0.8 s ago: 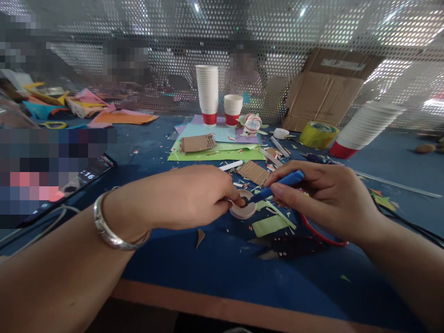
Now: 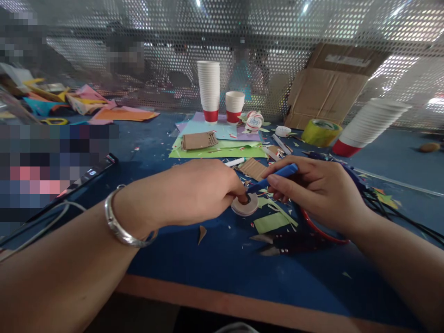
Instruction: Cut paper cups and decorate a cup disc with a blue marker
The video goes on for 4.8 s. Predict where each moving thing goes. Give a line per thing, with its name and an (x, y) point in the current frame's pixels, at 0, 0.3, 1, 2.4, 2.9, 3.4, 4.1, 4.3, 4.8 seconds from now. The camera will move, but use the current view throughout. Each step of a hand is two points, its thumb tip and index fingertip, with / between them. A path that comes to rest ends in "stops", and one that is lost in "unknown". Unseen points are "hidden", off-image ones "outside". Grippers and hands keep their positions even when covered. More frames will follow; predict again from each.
blue marker: (273, 178) (273, 176) (271, 170) (262, 167) (266, 168) (282, 170) (265, 193) (263, 193) (270, 196)
left hand: (231, 195)/(248, 205) (232, 189)/(242, 202) (234, 184)/(233, 199) (235, 194)/(228, 201) (236, 192)/(226, 204) unknown
right hand: (268, 180)/(262, 177) (266, 175)/(262, 176) (263, 172)/(262, 178) (255, 169)/(260, 181) (258, 167)/(260, 175) (274, 166)/(276, 173) (260, 198)/(253, 192) (259, 197)/(252, 193) (266, 199)/(259, 198)

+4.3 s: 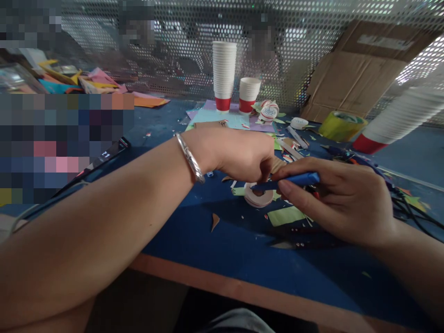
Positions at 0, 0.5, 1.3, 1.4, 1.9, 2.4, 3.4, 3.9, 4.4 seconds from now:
blue marker: (286, 182) (294, 186) (315, 176) (315, 176) (302, 181) (300, 179) (297, 171) (288, 171) (294, 162)
left hand: (253, 176)/(257, 187) (248, 172)/(262, 185) (254, 179)/(263, 189) (257, 183)/(263, 188) (260, 188)/(263, 185) (259, 188)/(277, 156) (259, 188)/(278, 152) (259, 187)/(280, 151) (260, 178)/(297, 138)
right hand: (280, 186)/(273, 182) (288, 188)/(282, 187) (303, 174)/(303, 176) (305, 174)/(304, 176) (297, 180)/(293, 181) (293, 174)/(291, 179) (291, 167)/(287, 170) (282, 168)/(278, 169) (286, 163)/(285, 169)

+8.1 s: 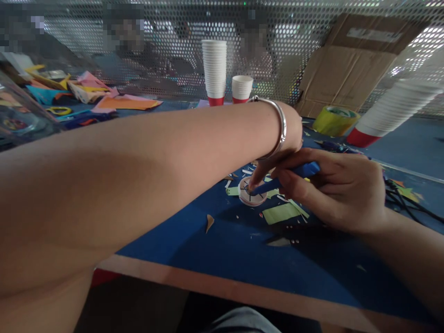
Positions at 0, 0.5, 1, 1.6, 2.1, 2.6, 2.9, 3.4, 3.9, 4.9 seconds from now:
blue marker: (286, 179) (338, 161) (340, 162) (333, 163) (297, 172) (283, 175) (281, 176) (278, 177) (283, 177) (289, 183)
right hand: (281, 176)/(279, 179) (329, 152)/(322, 160) (333, 156)/(327, 165) (324, 157)/(324, 161) (290, 169)/(287, 169) (279, 175)/(272, 174) (277, 177)/(269, 174) (275, 179)/(266, 178) (278, 176)/(272, 176) (282, 178)/(279, 180)

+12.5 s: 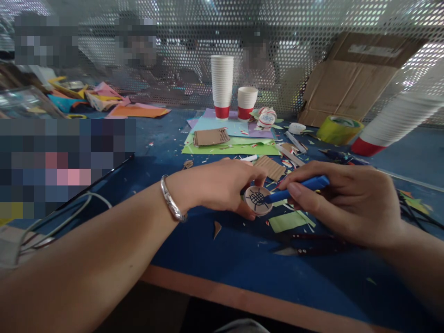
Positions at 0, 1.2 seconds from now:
blue marker: (296, 191) (292, 182)
right hand: (289, 188)/(285, 189) (285, 180)/(281, 179)

